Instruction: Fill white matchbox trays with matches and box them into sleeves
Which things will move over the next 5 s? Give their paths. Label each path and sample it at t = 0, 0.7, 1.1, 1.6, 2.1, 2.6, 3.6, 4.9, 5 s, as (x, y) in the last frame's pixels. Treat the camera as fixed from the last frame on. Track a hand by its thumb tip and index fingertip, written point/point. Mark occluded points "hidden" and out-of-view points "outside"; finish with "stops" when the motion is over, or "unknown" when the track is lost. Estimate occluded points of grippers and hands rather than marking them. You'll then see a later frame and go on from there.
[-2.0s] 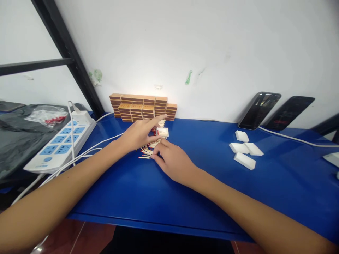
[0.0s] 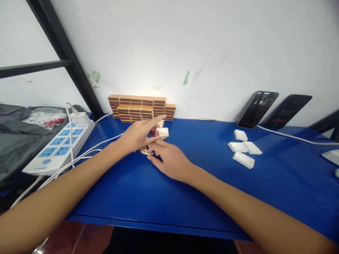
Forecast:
white matchbox tray with matches: (162, 132) (162, 132) (163, 131) (167, 137) (161, 128) (161, 129) (160, 127) (161, 129) (164, 132)
small bunch of red-tipped matches: hidden (144, 158) (164, 134) (167, 134) hidden hidden hidden hidden hidden
left hand: (160, 137)/(166, 115) (160, 137)/(165, 116) (161, 138)/(166, 115) (165, 142)/(170, 118) (160, 133)/(164, 111) (159, 133)/(164, 113) (160, 132)/(162, 110) (161, 135)/(161, 111) (163, 137)/(163, 113)
right hand: (150, 156)/(150, 155) (151, 157)/(151, 158) (169, 135)/(168, 137) (171, 134)/(172, 135) (161, 141)/(161, 144) (152, 154)/(153, 155) (160, 136)/(160, 139) (171, 131)/(170, 132) (172, 130)/(172, 132)

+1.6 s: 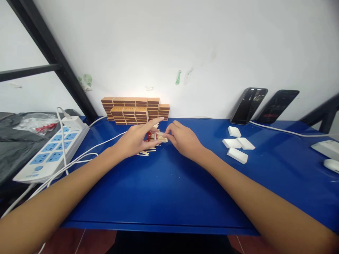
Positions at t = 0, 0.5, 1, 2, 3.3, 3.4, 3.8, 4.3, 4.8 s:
white matchbox tray with matches: (162, 138) (155, 129) (155, 130) (154, 128) (155, 131) (158, 133) (160, 134) (156, 131) (155, 131)
red-tipped match: hidden hidden hidden hidden hidden hidden hidden (144, 152) (157, 133)
left hand: (160, 142)/(163, 119) (154, 135)/(157, 112) (154, 135)/(157, 114) (155, 133)/(155, 112) (156, 136)/(154, 113) (158, 138)/(156, 114) (160, 140)/(158, 116) (155, 135)/(155, 114) (156, 136)/(155, 116)
right hand: (166, 135)/(167, 136) (155, 142)/(156, 145) (148, 155)/(148, 156) (154, 138)/(155, 140) (165, 132)/(165, 133) (166, 130)/(166, 132) (165, 133)/(164, 135) (149, 153)/(151, 154) (163, 135)/(164, 136)

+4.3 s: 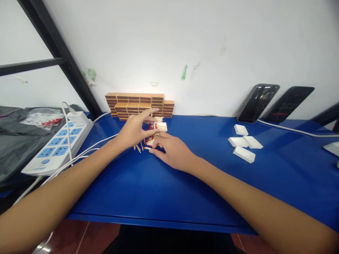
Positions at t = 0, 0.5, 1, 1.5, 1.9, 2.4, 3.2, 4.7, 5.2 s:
white matchbox tray with matches: (160, 127) (159, 128) (163, 129) (157, 122) (156, 122) (160, 128) (151, 116) stops
red-tipped match: (148, 148) (161, 130) (163, 129) hidden hidden hidden hidden hidden hidden
red-tipped match: hidden (141, 146) (141, 146) (137, 147) (137, 147) (162, 124) hidden hidden hidden
small bunch of red-tipped matches: hidden hidden hidden hidden hidden (125, 151) hidden (142, 143) (141, 148)
left hand: (159, 131)/(159, 110) (159, 132)/(159, 112) (163, 135)/(161, 112) (156, 128)/(155, 107) (155, 127)/(155, 107) (161, 135)/(160, 110) (153, 122)/(146, 102) (152, 122)/(147, 102) (151, 123)/(148, 103)
right hand: (153, 150)/(155, 150) (167, 132)/(168, 133) (167, 130)/(167, 130) (136, 150)/(142, 148) (139, 147)/(142, 149) (168, 124)/(169, 126) (123, 146)/(133, 149) (141, 141)/(146, 140) (141, 147)/(145, 148)

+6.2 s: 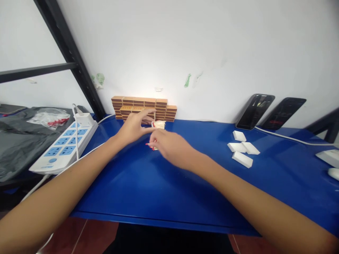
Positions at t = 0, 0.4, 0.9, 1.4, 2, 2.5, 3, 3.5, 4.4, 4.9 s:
white matchbox tray with matches: (158, 125) (170, 136) (164, 127) (161, 125) (161, 125) (161, 126) (166, 133) (162, 127) (162, 127) (169, 136)
small bunch of red-tipped matches: (150, 144) (169, 133) (167, 129) hidden hidden hidden hidden hidden hidden hidden
red-tipped match: hidden hidden hidden hidden hidden hidden hidden hidden (158, 151) (168, 134)
left hand: (158, 130)/(157, 111) (169, 141)/(169, 119) (165, 133)/(163, 113) (162, 131)/(160, 112) (162, 131)/(159, 113) (162, 132)/(159, 113) (167, 139)/(164, 117) (164, 134)/(161, 114) (164, 135)/(161, 115) (170, 143)/(168, 120)
right hand: (152, 142)/(153, 144) (172, 134)/(171, 135) (174, 132)/(174, 134) (168, 144)/(167, 146) (163, 149)/(163, 151) (163, 149)/(164, 150) (173, 134)/(173, 135) (168, 140)/(167, 141) (165, 147)/(164, 149) (174, 134)/(173, 135)

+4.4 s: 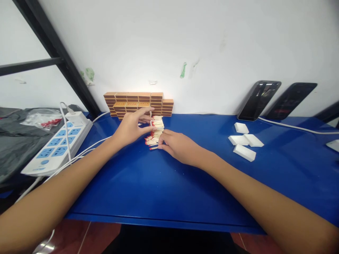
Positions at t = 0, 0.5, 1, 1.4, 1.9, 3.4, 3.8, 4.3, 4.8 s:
white matchbox tray with matches: (157, 123) (165, 132) (157, 123) (156, 123) (157, 123) (159, 127) (167, 133) (156, 122) (157, 122)
red-tipped match: (154, 148) (164, 129) hidden hidden hidden hidden hidden hidden hidden
red-tipped match: hidden hidden hidden (154, 148) (150, 148) (168, 142) (166, 130) hidden hidden
left hand: (159, 131)/(156, 110) (165, 139)/(163, 115) (158, 129)/(154, 109) (159, 130)/(155, 110) (159, 131)/(155, 110) (161, 133)/(157, 112) (167, 140)/(165, 116) (159, 128)/(154, 108) (159, 129)/(155, 110)
right hand: (162, 144)/(161, 146) (171, 129)/(169, 130) (160, 144)/(158, 146) (160, 146)/(160, 148) (155, 147)/(157, 147) (171, 138)/(173, 141) (169, 129)/(168, 131) (158, 144)/(158, 144) (156, 145)/(156, 145)

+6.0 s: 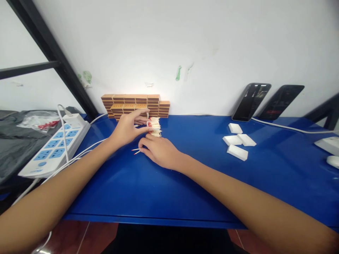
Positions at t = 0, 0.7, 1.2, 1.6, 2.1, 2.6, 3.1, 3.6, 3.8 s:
white matchbox tray with matches: (153, 124) (162, 134) (168, 145) (171, 147) stops
small bunch of red-tipped matches: (136, 151) (162, 130) hidden hidden hidden hidden hidden hidden hidden
left hand: (155, 130)/(151, 111) (162, 140)/(160, 117) (167, 152)/(169, 137) (170, 156)/(171, 146) (169, 154)/(170, 145) (169, 156)/(174, 141) (170, 156)/(173, 149) stops
right hand: (142, 149)/(142, 150) (168, 129)/(167, 130) (175, 133)/(177, 136) (175, 145)/(172, 146) (175, 144)/(174, 146) (174, 146)/(174, 146) (178, 145)/(176, 146) (180, 142)/(178, 144) (181, 141)/(179, 144)

